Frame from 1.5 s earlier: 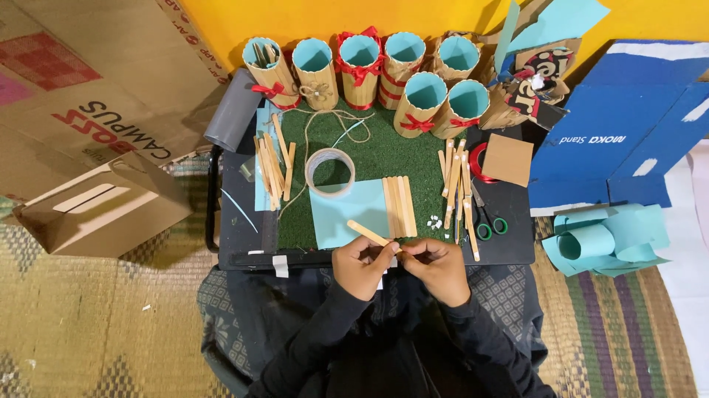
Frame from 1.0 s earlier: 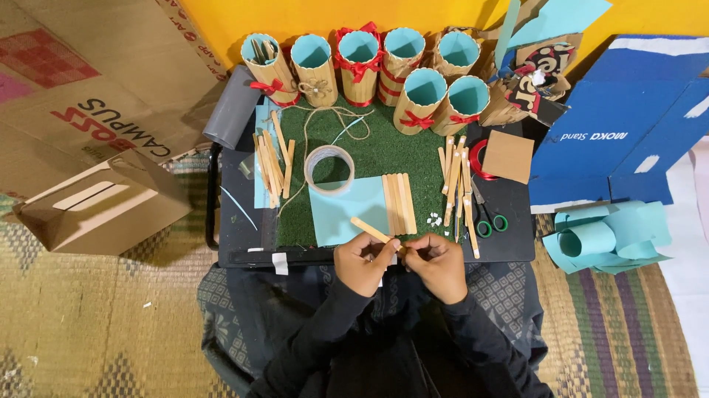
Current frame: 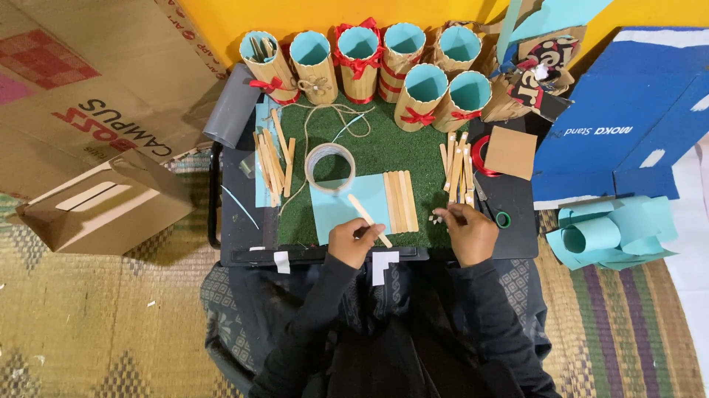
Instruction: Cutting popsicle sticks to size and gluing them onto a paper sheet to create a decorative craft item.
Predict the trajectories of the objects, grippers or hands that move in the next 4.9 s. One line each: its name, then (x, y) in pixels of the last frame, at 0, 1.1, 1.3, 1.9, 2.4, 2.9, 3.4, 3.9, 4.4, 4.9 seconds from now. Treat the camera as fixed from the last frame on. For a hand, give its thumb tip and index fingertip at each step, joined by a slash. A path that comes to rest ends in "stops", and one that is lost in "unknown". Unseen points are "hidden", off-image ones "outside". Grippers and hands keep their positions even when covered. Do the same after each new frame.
wooden popsicle stick: (370, 221) (379, 201) (381, 205) (379, 206) (378, 205) (385, 203) stops
left hand: (380, 227)/(372, 237) (386, 202)/(391, 216) (388, 206)/(393, 219) (385, 206)/(390, 220) (381, 206)/(373, 216) (387, 201)/(378, 208) stops
right hand: (437, 211)/(450, 205) (409, 233)/(409, 231) (406, 233)/(408, 229) (411, 232)/(408, 231) (439, 223)/(436, 219) (414, 231)/(416, 216) (411, 232)/(413, 215) stops

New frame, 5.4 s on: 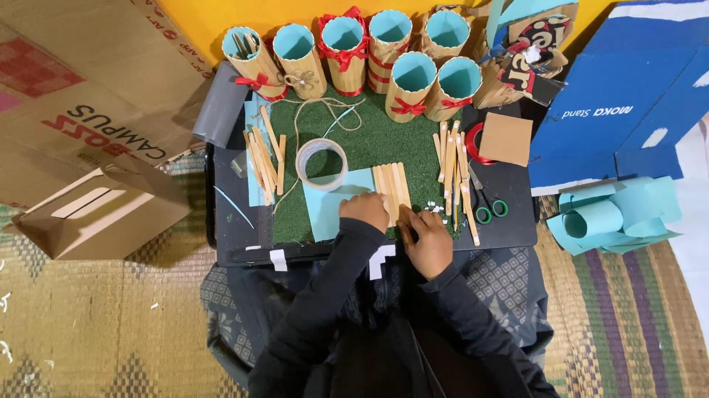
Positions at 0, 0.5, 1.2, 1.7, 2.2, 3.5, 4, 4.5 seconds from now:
left hand: (385, 195)/(375, 205) (385, 194)/(375, 208) (381, 203)/(374, 210) (374, 196)/(367, 201) (376, 211)/(368, 210) (378, 195)/(377, 173) (380, 196)/(377, 170) (385, 191)/(384, 167)
right hand: (398, 222)/(405, 211) (398, 222)/(404, 211) (400, 224)/(403, 209) (401, 226)/(403, 206) (399, 223)/(403, 215) (381, 226)/(385, 235) (381, 235)/(385, 224) (383, 238)/(388, 215)

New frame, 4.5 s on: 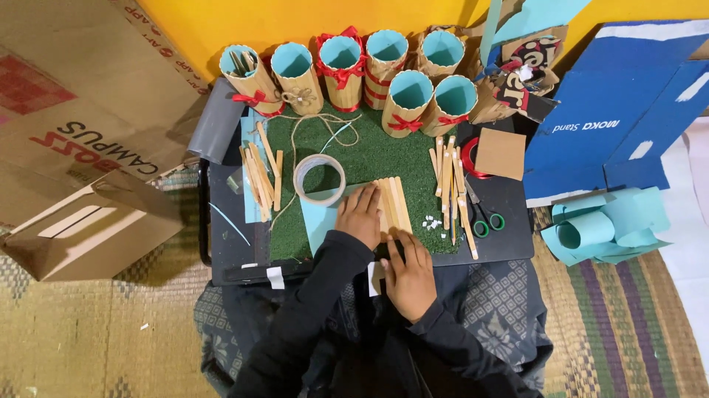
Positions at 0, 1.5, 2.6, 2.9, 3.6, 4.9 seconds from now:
wooden popsicle stick with white tape tabs: hidden hidden (416, 180) (416, 180) (416, 180) (435, 171)
wooden popsicle stick with taped ends: hidden hidden hidden (448, 184) (451, 210) hidden
left hand: (382, 209)/(381, 186) (394, 217)/(403, 196) (397, 216)/(404, 194) (396, 215)/(402, 194) (384, 206)/(391, 195) (374, 200)/(386, 190)
right hand: (382, 258)/(387, 234) (429, 197)/(433, 193) (432, 178)/(436, 166) (463, 171)/(464, 165) (448, 204)/(439, 213) (436, 185)/(442, 184)

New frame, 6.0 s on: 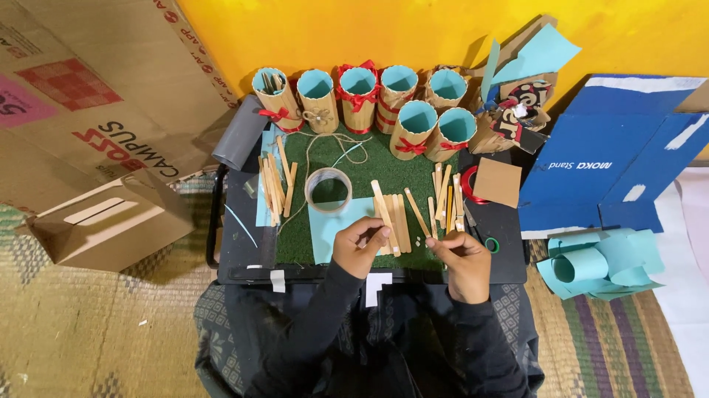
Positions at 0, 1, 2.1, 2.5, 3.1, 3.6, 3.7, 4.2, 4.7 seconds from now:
wooden popsicle stick with white tape tabs: (385, 218) (403, 232) (403, 236) (396, 233) (400, 238) (402, 237) (402, 237) (390, 229) (391, 231)
left hand: (388, 230)/(388, 230) (406, 248)/(403, 247) (402, 250)/(403, 251) (396, 247)/(395, 249) (402, 253)/(398, 251) (403, 253)/(400, 252) (403, 251)/(400, 251) (393, 243)/(390, 242) (393, 241)/(390, 243)
right hand: (427, 243)/(441, 250) (412, 266)/(408, 269) (414, 271)/(405, 270) (414, 274)/(406, 274) (409, 272)/(405, 279) (406, 273)/(402, 279) (407, 272)/(402, 279) (417, 266)/(407, 265) (439, 230)/(443, 205)

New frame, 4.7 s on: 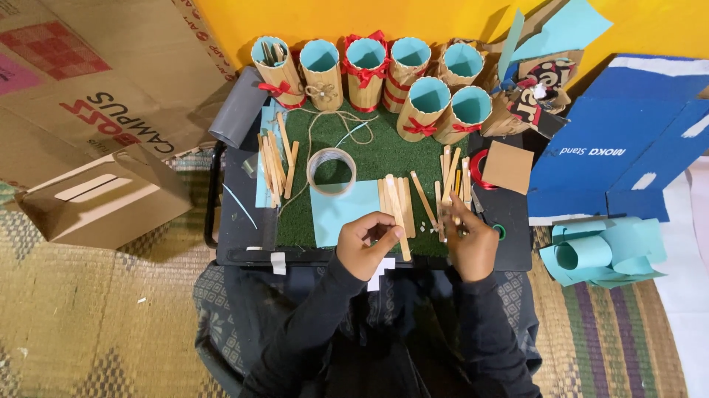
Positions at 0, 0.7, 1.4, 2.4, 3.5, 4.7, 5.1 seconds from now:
wooden popsicle stick with white tape tabs: (398, 218) (401, 219) (417, 238) (415, 251) (411, 249) (404, 250) (406, 247)
left hand: (400, 228)/(396, 230) (402, 228)/(400, 231) (418, 249)/(414, 250) (400, 238)/(405, 229) (399, 245)/(401, 232) (394, 247)/(395, 233) (389, 240)/(392, 217)
right hand: (448, 216)/(453, 190) (411, 255)/(415, 253) (441, 235)/(433, 222) (415, 260)/(406, 265) (415, 266)/(409, 260) stops

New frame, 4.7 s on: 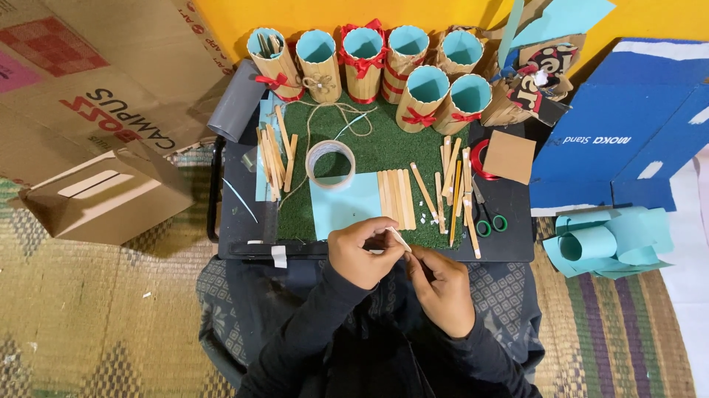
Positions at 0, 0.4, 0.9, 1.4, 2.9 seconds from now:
wooden popsicle stick with white tape tabs: (402, 242) (404, 239) (419, 238) (431, 227) (374, 214)
left hand: (392, 239)/(392, 225) (387, 233)/(390, 209) (399, 226)/(401, 218) (421, 223)/(420, 218) (370, 211)/(369, 206)
right hand: (409, 262)/(405, 252) (412, 259)/(406, 250) (421, 254)/(415, 247) (443, 246)/(427, 247) (402, 235)/(408, 212)

